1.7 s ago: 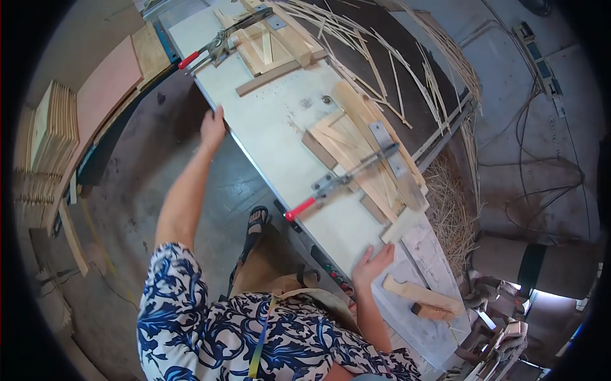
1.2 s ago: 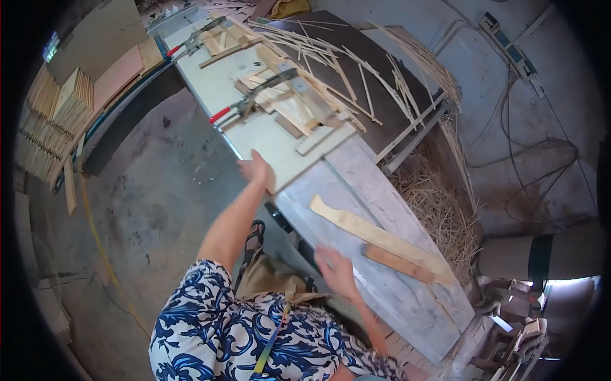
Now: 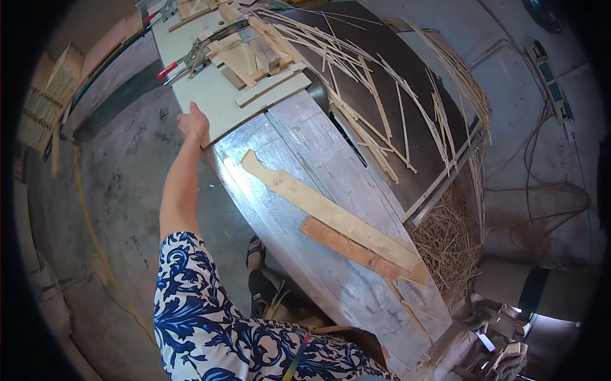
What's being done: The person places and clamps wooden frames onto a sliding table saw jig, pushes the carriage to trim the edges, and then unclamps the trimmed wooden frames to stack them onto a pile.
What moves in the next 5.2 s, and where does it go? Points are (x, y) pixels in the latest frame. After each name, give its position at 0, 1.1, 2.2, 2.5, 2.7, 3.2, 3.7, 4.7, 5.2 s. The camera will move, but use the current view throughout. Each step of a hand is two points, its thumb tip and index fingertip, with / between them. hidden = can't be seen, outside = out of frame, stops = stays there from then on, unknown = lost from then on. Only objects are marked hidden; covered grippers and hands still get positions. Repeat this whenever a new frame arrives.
sliding saw carriage with white jig board: (191, 46) (186, 13) (201, 35) stops
red-handled toggle clamp with wooden bar: (169, 8) (169, 8) (196, 11) (198, 8) (199, 6) (193, 4) outside outside outside
red-handled toggle clamp with wooden bar: (199, 53) (199, 53) (223, 42) (227, 54) (228, 57) (222, 45) (198, 22) (205, 26) (208, 28)
left hand: (198, 102)/(188, 119) (178, 70)/(166, 96) (183, 19)/(177, 25) (184, 16)/(177, 22) (183, 16)/(177, 21) (175, 10)/(173, 16) outside (149, 23)/(151, 29) (160, 5)/(165, 7)

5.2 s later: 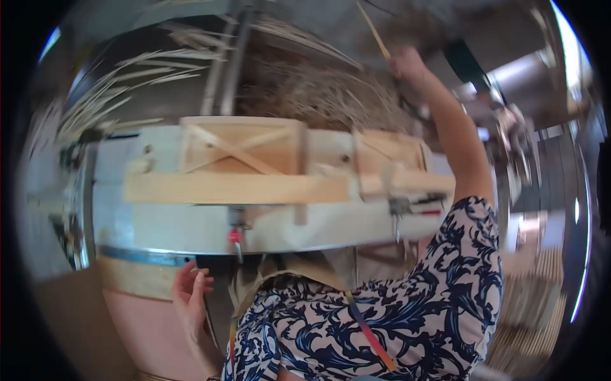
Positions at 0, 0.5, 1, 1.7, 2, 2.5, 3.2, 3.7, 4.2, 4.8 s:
long thin wood strip: (377, 38) (483, 190) (430, 243) (342, 252) (337, 250) (337, 241) (308, 251) (289, 254) (286, 251) (326, 247)
short thin wood strip: hidden hidden (429, 232) (418, 212) (407, 215) (402, 229) (362, 225) (351, 218) (358, 217) (383, 237)
left hand: (207, 276)/(203, 264) (439, 231)/(447, 217) (429, 253)/(429, 247) (348, 258)/(341, 258) (345, 255)/(335, 255) (346, 245)/(335, 246) (321, 252)/(312, 253) (302, 253)/(294, 255) (300, 247)/(292, 251) (334, 245)/(330, 252)
right hand: (391, 59)/(395, 64) (481, 234)/(480, 230) (432, 240)/(428, 236) (425, 210)/(422, 200) (411, 213)/(408, 203) (408, 232)/(400, 220) (367, 232)/(366, 222) (356, 225)/(353, 214) (363, 223)/(360, 212) (392, 243)/(383, 231)

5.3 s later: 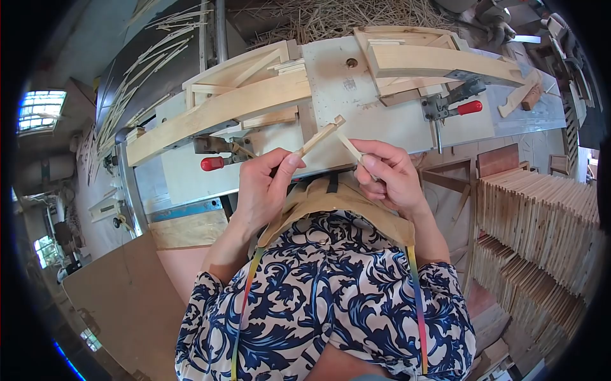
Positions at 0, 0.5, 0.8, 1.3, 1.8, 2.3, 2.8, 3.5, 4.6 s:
cross-braced wooden frame: (241, 86) (241, 86) (241, 86) (241, 86) (241, 86) (241, 86) (241, 86) (244, 83) (175, 344)
long thin wood strip: (291, 159) (290, 158) (287, 154) (263, 134) (235, 124) (221, 60) outside hidden hidden
short thin wood strip: (355, 152) (353, 153) (353, 145) (361, 135) (341, 105) (281, 80) hidden hidden hidden
left hand: (301, 156)/(304, 167) (301, 152)/(301, 163) (292, 149)/(304, 169) (272, 135)/(290, 148) (231, 112)/(257, 103) (202, 35)/(216, 21) (179, 173)/(183, 168) (218, 238)/(220, 237) (255, 372)/(254, 359)
right hand: (372, 159)/(353, 141) (371, 159)/(352, 142) (370, 152)/(350, 137) (380, 144)/(359, 125) (362, 117)/(341, 104) (294, 91)/(285, 93) outside (243, 56)/(247, 51) (155, 343)/(159, 341)

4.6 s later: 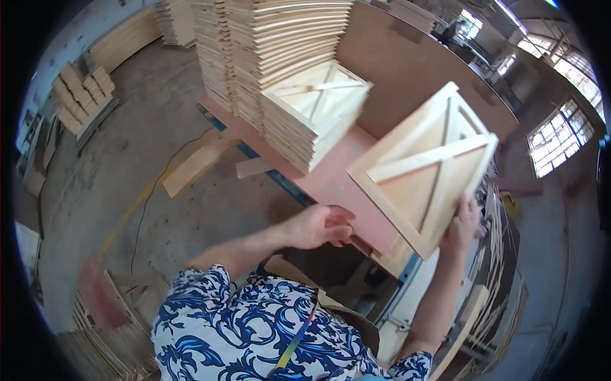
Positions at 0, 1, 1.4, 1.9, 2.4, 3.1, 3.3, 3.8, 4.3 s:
cross-braced wooden frame: (430, 164) (333, 87) (351, 89) stops
cross-braced wooden frame: outside outside outside outside outside (499, 354) (459, 340) (437, 335) (425, 338)
left hand: (356, 218)/(356, 222) (300, 102)/(297, 112) (427, 231)/(418, 234) outside outside (506, 306)/(500, 308) (458, 338)/(462, 330) (444, 344)/(448, 340) (430, 332)/(432, 329)
right hand: (469, 191)/(462, 189) (352, 113)/(365, 109) (380, 274)/(379, 275) outside unknown

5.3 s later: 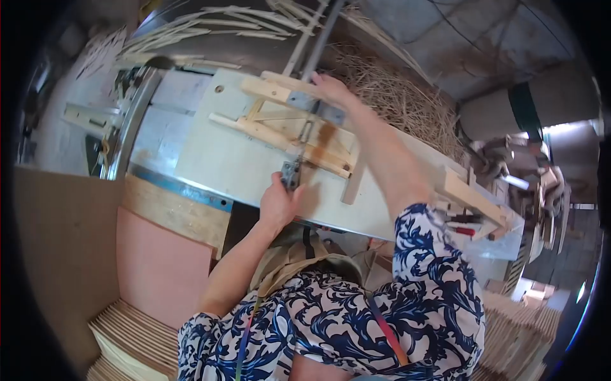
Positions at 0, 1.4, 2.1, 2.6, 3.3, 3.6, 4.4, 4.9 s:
red-handled toggle clamp with wooden bar: (304, 141) (297, 168) stops
red-handled toggle clamp with wooden bar: (463, 219) (463, 219) (463, 219) (466, 227) (458, 209) (440, 206) (448, 209) (444, 214)
cross-braced wooden frame: (301, 122) (328, 140) stops
cross-braced wooden frame: hidden (566, 328) (495, 88) (444, 149) (435, 178) stops
left hand: (307, 189)/(285, 178) (501, 221)/(501, 216) (487, 82)/(479, 72) (457, 138)/(451, 131) (453, 168)/(445, 158) (462, 166)/(446, 157) (359, 230)/(353, 233) (331, 203)/(322, 210)
right hand: (317, 78)/(319, 84) (554, 338)/(559, 336) (469, 250)/(476, 248) (477, 230)/(477, 238) (466, 254)/(468, 252) (446, 237)/(449, 239) (447, 233)/(458, 230) (475, 225)/(474, 230)

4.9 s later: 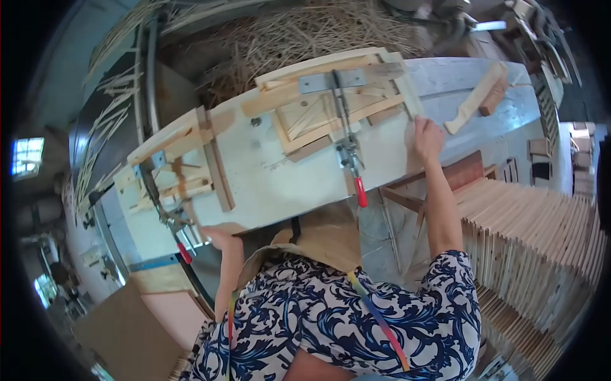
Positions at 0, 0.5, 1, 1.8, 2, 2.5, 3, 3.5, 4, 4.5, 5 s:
sliding saw carriage with white jig board: (263, 167) (257, 166) (260, 172) (276, 171) (281, 173) (316, 170) (365, 164) (394, 151) (411, 140) (415, 113) (419, 102)
left hand: (206, 224)/(220, 225) (204, 227)/(227, 237) (204, 228)/(218, 231) (228, 226)/(239, 231) (314, 209)/(319, 206) (397, 153)/(391, 166) (400, 152)/(394, 162) (403, 152)/(396, 161) (408, 152)/(400, 164) (387, 158)/(379, 165) (400, 146)/(393, 155)
right hand: (422, 119)/(431, 124) (416, 117)/(433, 124) (411, 122)/(425, 124) (409, 134)/(411, 118) (411, 135)/(413, 118) (490, 142)/(486, 142) (497, 109)/(498, 108) (489, 111)/(490, 108) (492, 110)/(494, 107) (508, 113)/(507, 111) (515, 110)/(511, 114)

